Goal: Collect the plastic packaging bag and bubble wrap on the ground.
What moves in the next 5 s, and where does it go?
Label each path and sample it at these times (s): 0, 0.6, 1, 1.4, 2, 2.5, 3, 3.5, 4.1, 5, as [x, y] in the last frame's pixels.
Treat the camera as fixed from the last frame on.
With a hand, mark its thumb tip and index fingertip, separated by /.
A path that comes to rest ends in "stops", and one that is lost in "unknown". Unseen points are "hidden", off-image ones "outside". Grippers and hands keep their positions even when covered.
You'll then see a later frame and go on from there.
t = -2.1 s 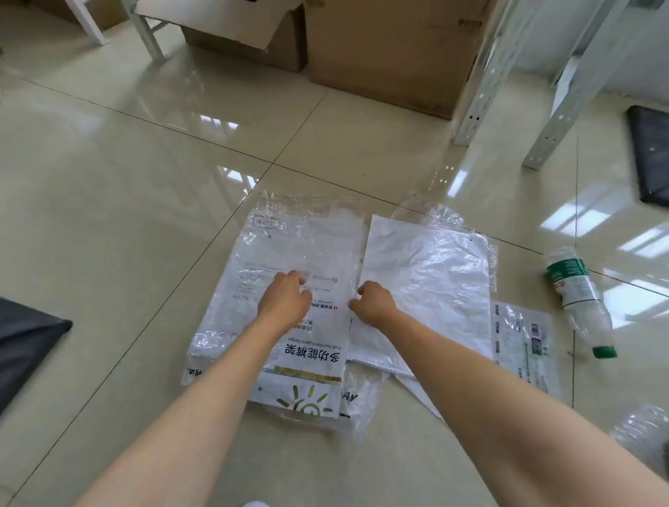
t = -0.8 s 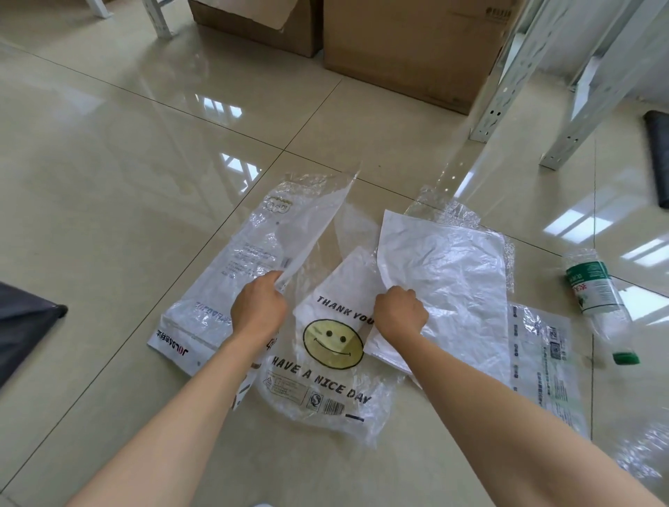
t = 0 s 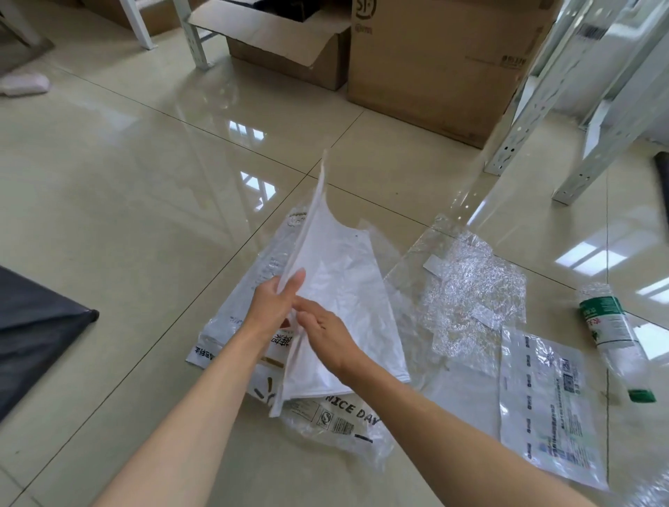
large printed plastic bag with sun logo: [256, 293] [197, 291] [179, 292] [186, 277] [200, 338] [184, 340] [204, 303] [211, 309] [218, 320] [230, 313]
plain white plastic bag: [345, 308] [281, 310] [281, 299] [280, 305] [273, 350] [267, 367] [273, 359] [278, 374] [302, 369] [308, 370]
smiley face plastic bag: [345, 418] [339, 362] [354, 339] [383, 326] [288, 290] [283, 299] [282, 301] [286, 311] [324, 306] hidden
small white pouch: hidden hidden hidden [382, 326] [382, 326] [382, 326] [385, 329] [331, 293] [298, 297] [301, 269]
frosted translucent plastic bag: [371, 250] [371, 250] [371, 250] [371, 250] [371, 250] [371, 250] [371, 250] [371, 250] [371, 250] [336, 277]
left hand: [302, 270]/[305, 282] [214, 283]/[221, 281] [204, 289]/[213, 286] [199, 288]/[213, 272] [251, 267]/[243, 289] [245, 273]/[244, 300] [253, 276]/[248, 287] [260, 289]/[257, 306] [272, 281]/[268, 299] [292, 267]/[288, 291]
right hand: [301, 310]/[284, 297] [324, 424]/[332, 377] [367, 350]/[365, 363] [408, 333]/[397, 335] [270, 301]/[275, 278] [299, 310]/[316, 286] [364, 351]/[379, 336] [329, 330]/[324, 307] [335, 297]/[337, 282] [310, 326]/[296, 314]

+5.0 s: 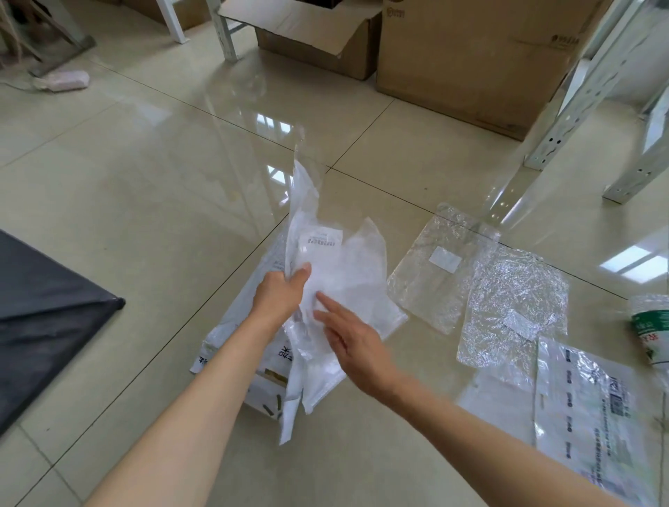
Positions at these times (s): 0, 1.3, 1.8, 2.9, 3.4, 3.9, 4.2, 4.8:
large printed plastic bag with sun logo: [246, 308] [253, 310] [262, 312] [280, 311] [286, 305] [275, 312] [283, 311] [290, 308]
plain white plastic bag: [324, 371] [380, 308] [389, 317] [410, 317] [417, 320] [396, 333] [405, 332] [412, 333]
small white pouch: [319, 267] [325, 255] [338, 263] [358, 266] [360, 261] [355, 256] [369, 263] [378, 265]
clear plastic bag with white label: [442, 268] [358, 260] [370, 270] [397, 258] [403, 257] [397, 256] [412, 264] [422, 264]
bubble wrap sheet: [515, 314] [515, 314] [515, 314] [376, 305] [380, 308] [372, 316] [381, 320] [391, 325]
printed mailer bag with QR code: [587, 418] [587, 418] [587, 418] [587, 418] [587, 418] [587, 418] [587, 418] [597, 440]
white foam sleeve: [500, 408] [500, 408] [500, 408] [500, 408] [500, 408] [500, 408] [588, 479] [621, 484]
left hand: [311, 263]/[306, 288] [317, 278]/[311, 288] [325, 300]/[308, 296] [341, 302]/[334, 302] [362, 288]/[356, 296] [335, 292]/[325, 296] [344, 296]/[333, 302] [348, 299]/[339, 306]
right hand: [327, 326]/[313, 313] [361, 323]/[334, 291] [339, 346]/[311, 324] [360, 322]/[351, 307] [342, 316]/[335, 301] [423, 372]/[439, 360] [448, 500]/[489, 455] [509, 435]/[525, 416]

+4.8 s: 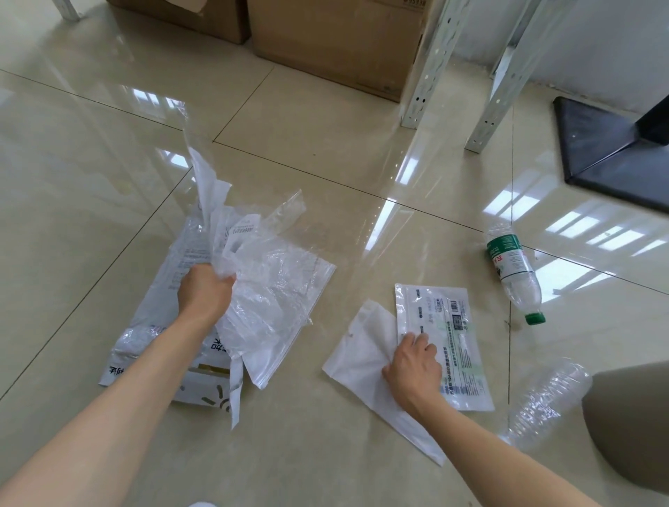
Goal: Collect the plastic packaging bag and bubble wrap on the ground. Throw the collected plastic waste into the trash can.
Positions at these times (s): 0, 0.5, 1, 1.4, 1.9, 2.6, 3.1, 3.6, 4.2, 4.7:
large printed plastic bag with sun logo: [167, 293] [180, 294] [189, 288] [178, 302] [188, 295] [272, 337] [342, 350] [394, 366] [367, 308] [341, 293]
plain white plastic bag: [303, 293] [312, 295] [325, 282] [329, 285] [330, 287] [381, 294] [441, 345] [501, 358] [499, 358] [462, 348]
small white pouch: [244, 230] [256, 234] hidden hidden hidden hidden hidden hidden hidden hidden
printed mailer bag with QR code: [444, 345] [399, 272] [271, 246] [264, 261] [288, 280] [370, 241] [508, 293] [588, 340] [537, 330] [501, 322]
white foam sleeve: [376, 371] [376, 371] [376, 371] [376, 371] [383, 336] [378, 302] [588, 355] outside outside [554, 352]
clear bottle with white cap: [546, 402] [546, 402] [546, 402] [546, 402] [546, 402] [546, 402] [562, 415] [548, 392] [455, 296] [410, 277]
left hand: [232, 272]/[226, 281] [246, 272]/[240, 277] [260, 247]/[268, 263] [237, 263]/[237, 267] [252, 269]/[257, 283] [328, 254]/[327, 260] [403, 269]/[386, 263] [446, 289]/[443, 298] [473, 315]/[461, 295] [427, 304]/[401, 287]
right hand: [398, 362]/[410, 343] [399, 293]/[393, 305] [258, 282]/[257, 257] [292, 318]/[290, 318] [384, 331]/[377, 319] [307, 285]/[326, 235] [537, 359]/[563, 352] [537, 374]/[567, 388] [482, 293]/[450, 285] [503, 272]/[505, 259]

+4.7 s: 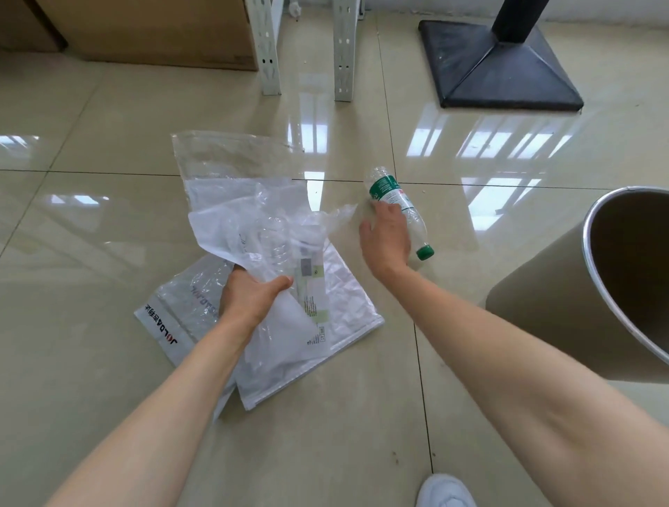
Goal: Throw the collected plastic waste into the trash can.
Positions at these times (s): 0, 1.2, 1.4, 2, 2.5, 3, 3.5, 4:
large printed plastic bag with sun logo: [193, 298] outside hidden outside outside [613, 278] [588, 300] [638, 294]
printed mailer bag with QR code: [308, 282] [585, 194] hidden outside hidden hidden hidden hidden
white foam sleeve: [272, 314] [519, 236] hidden outside hidden hidden hidden hidden
clear bottle with white cap: [267, 256] hidden hidden outside outside hidden hidden hidden
green-label water bottle: [400, 212] outside outside outside outside [656, 308] [616, 322] [632, 318]
left hand: [292, 277]/[271, 268] [639, 126]/[605, 47] unknown
right hand: [368, 219]/[371, 205] [625, 55]/[603, 55] outside outside outside outside [649, 275]/[653, 233] outside

